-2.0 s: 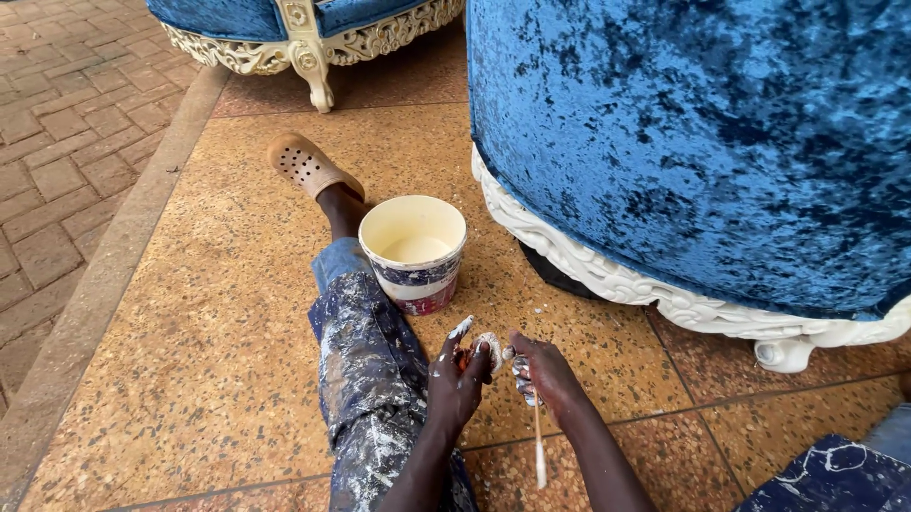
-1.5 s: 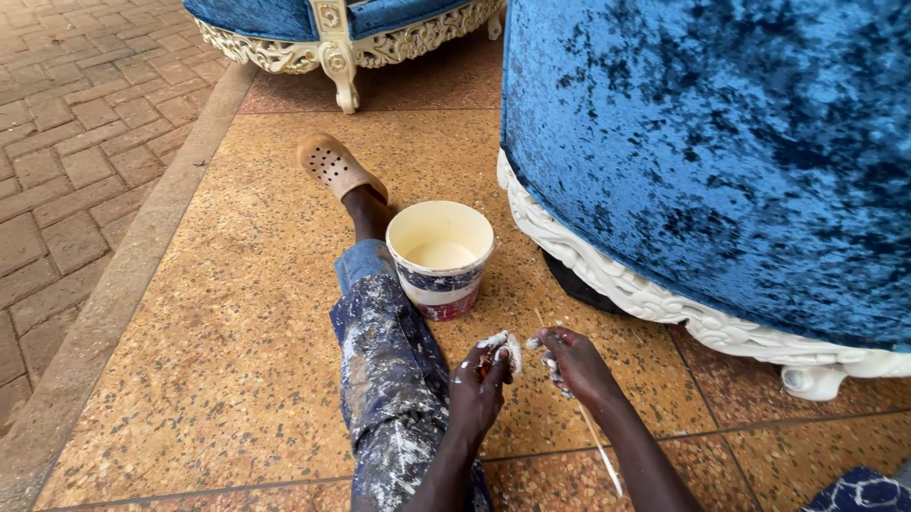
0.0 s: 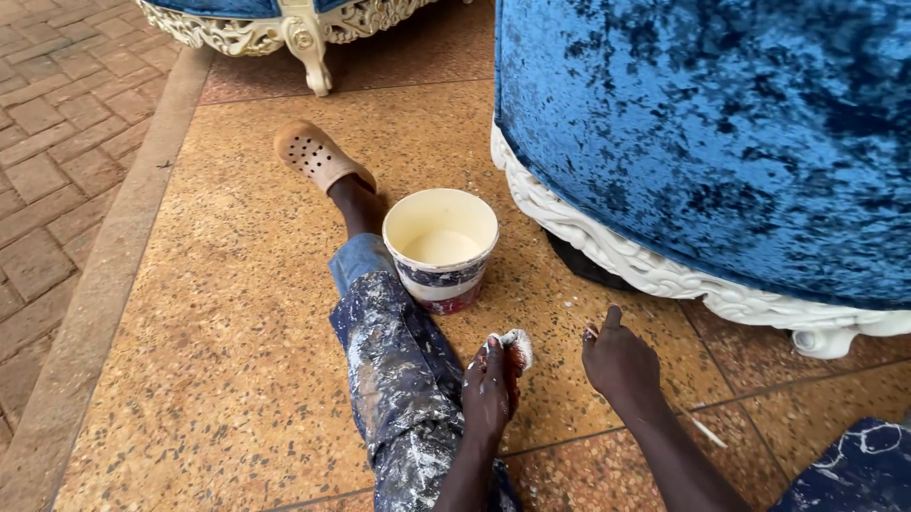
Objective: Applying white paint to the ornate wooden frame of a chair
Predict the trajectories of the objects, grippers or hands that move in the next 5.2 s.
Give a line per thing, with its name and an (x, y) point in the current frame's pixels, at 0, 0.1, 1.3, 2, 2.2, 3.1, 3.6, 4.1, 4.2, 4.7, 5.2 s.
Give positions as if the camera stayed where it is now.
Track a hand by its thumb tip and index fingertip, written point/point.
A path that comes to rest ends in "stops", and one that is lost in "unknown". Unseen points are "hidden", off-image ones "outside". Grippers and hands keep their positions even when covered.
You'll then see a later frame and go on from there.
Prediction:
paint-soaked sponge: (515, 350) (515, 351) (517, 354) (521, 355) (519, 353) (521, 355) (521, 357) (507, 351) (509, 354) (566, 269) (572, 244)
thin wooden paintbrush: (656, 387) (667, 386) (652, 388) (641, 342) (638, 332) (639, 337) (661, 363) (632, 358) (634, 361) (680, 409) (657, 412)
left hand: (487, 339)/(515, 375) (488, 340)/(516, 376) (491, 342)/(512, 380) (493, 341)/(513, 375) (491, 339)/(515, 369) (496, 340)/(518, 369) (494, 341)/(518, 375) (514, 351)/(518, 354) (519, 353)/(519, 356) (566, 270)/(569, 272) (581, 238)/(583, 242)
right hand: (590, 334)/(618, 322) (598, 334)/(629, 313) (631, 318)/(640, 328) (613, 310)/(644, 298) (613, 311)/(645, 299) (616, 316)/(649, 310) (617, 315)/(652, 305) (612, 331)/(624, 341) (616, 334)/(624, 344) (694, 354)/(641, 374) (654, 385)/(620, 388)

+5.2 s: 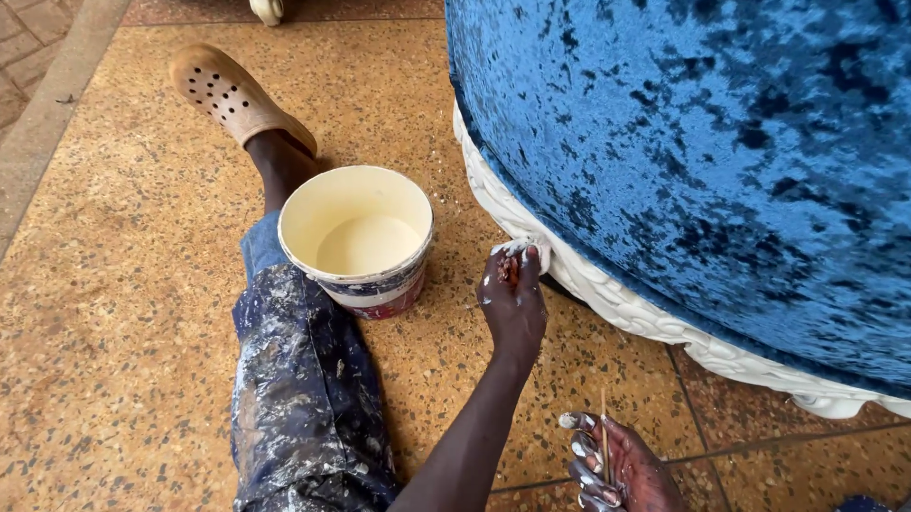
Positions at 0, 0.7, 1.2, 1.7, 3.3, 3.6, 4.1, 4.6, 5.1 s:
paint-soaked sponge: (524, 256) (547, 262) (483, 241) (475, 227) (483, 195) (471, 187) (469, 193) (494, 257) (549, 290)
thin wooden paintbrush: (606, 458) (604, 441) (603, 433) (592, 442) (575, 423) (572, 417) (561, 426) (594, 460) outside
left hand: (535, 251)/(539, 253) (549, 267)/(543, 252) (473, 243)/(479, 247) (483, 231)/(477, 234) (486, 192)/(484, 186) (479, 189)/(478, 185) (479, 200)/(479, 194) (490, 259)/(498, 275) (530, 289)/(538, 306)
right hand: (608, 424)/(568, 422) (606, 415)/(569, 414) (604, 416)/(578, 419) (592, 417)/(565, 421) (573, 405)/(549, 408) (568, 399)/(544, 403) (561, 409)/(535, 417) (590, 430)/(555, 438) (670, 480)/(640, 489)

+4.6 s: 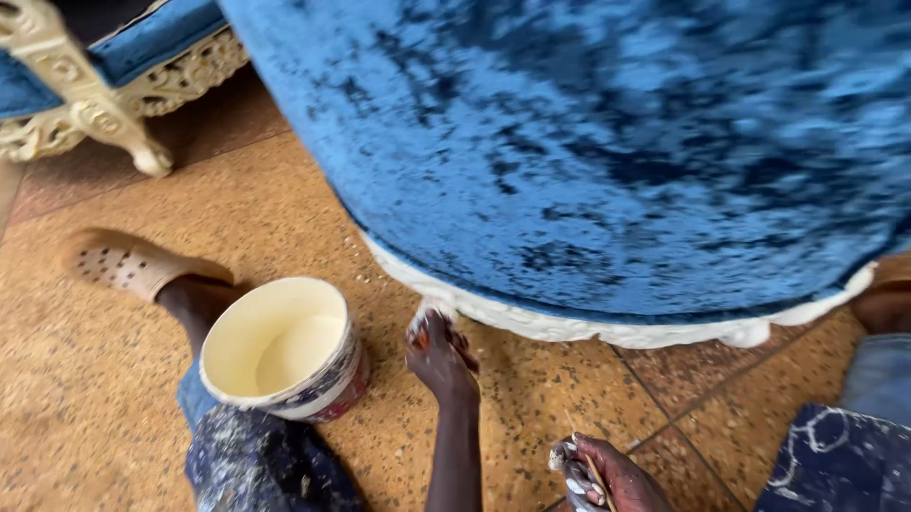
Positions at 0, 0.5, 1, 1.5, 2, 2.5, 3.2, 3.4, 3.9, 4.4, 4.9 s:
paint-soaked sponge: (434, 313) (498, 323) (564, 347) (613, 373) (626, 371) (750, 366) (760, 359) (882, 326) (811, 336) (591, 468) (236, 359)
thin wooden paintbrush: (596, 472) outside outside outside outside outside outside outside outside outside (454, 498)
left hand: (431, 316)/(443, 328) (482, 328)/(493, 343) (546, 353)/(560, 351) (609, 375)/(612, 379) (642, 383)/(632, 370) (751, 393)/(754, 361) (780, 381)/(776, 361) (881, 351)/(893, 332) (793, 368)/(810, 337) (608, 492)/(595, 446) (246, 365)/(240, 357)
right hand: (584, 443)/(555, 463) (661, 470)/(637, 489) (733, 474)/(706, 486) (756, 476)/(734, 482) (731, 465)/(712, 471) (780, 471)/(764, 475) (815, 466)/(798, 473) (836, 471)/(821, 477) (857, 478)/(843, 481) (784, 459)/(766, 468) (411, 419)/(400, 454)

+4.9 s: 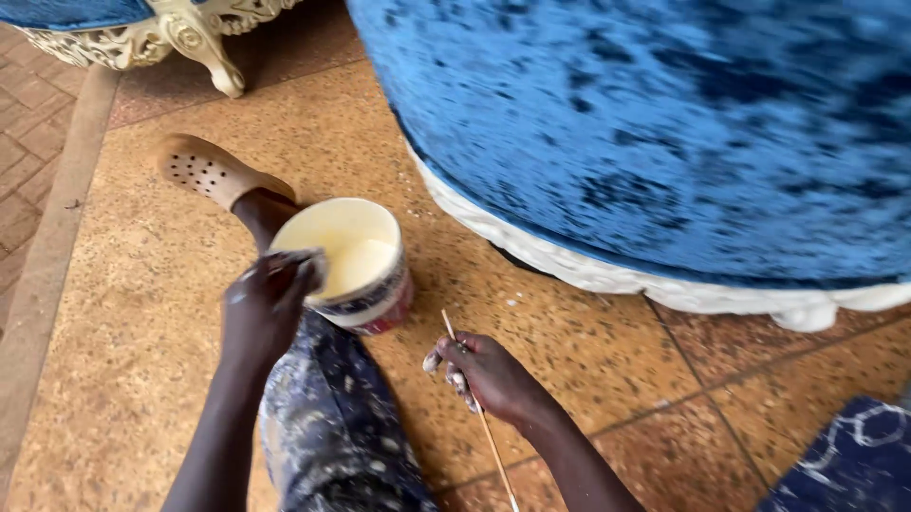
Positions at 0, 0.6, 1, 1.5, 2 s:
paint-soaked sponge: (303, 269) (356, 304) (408, 313) (495, 290) (512, 255)
thin wooden paintbrush: (480, 412) (432, 378) (510, 406) (585, 414) (591, 407)
left hand: (311, 274)/(305, 269) (356, 285)/(356, 282) (387, 291)/(397, 295) (492, 288)/(498, 300) (517, 280)/(517, 255)
right hand: (448, 341)/(435, 370) (419, 299)/(405, 306) (489, 322)/(470, 329) (570, 344)/(546, 341) (578, 349)/(550, 348)

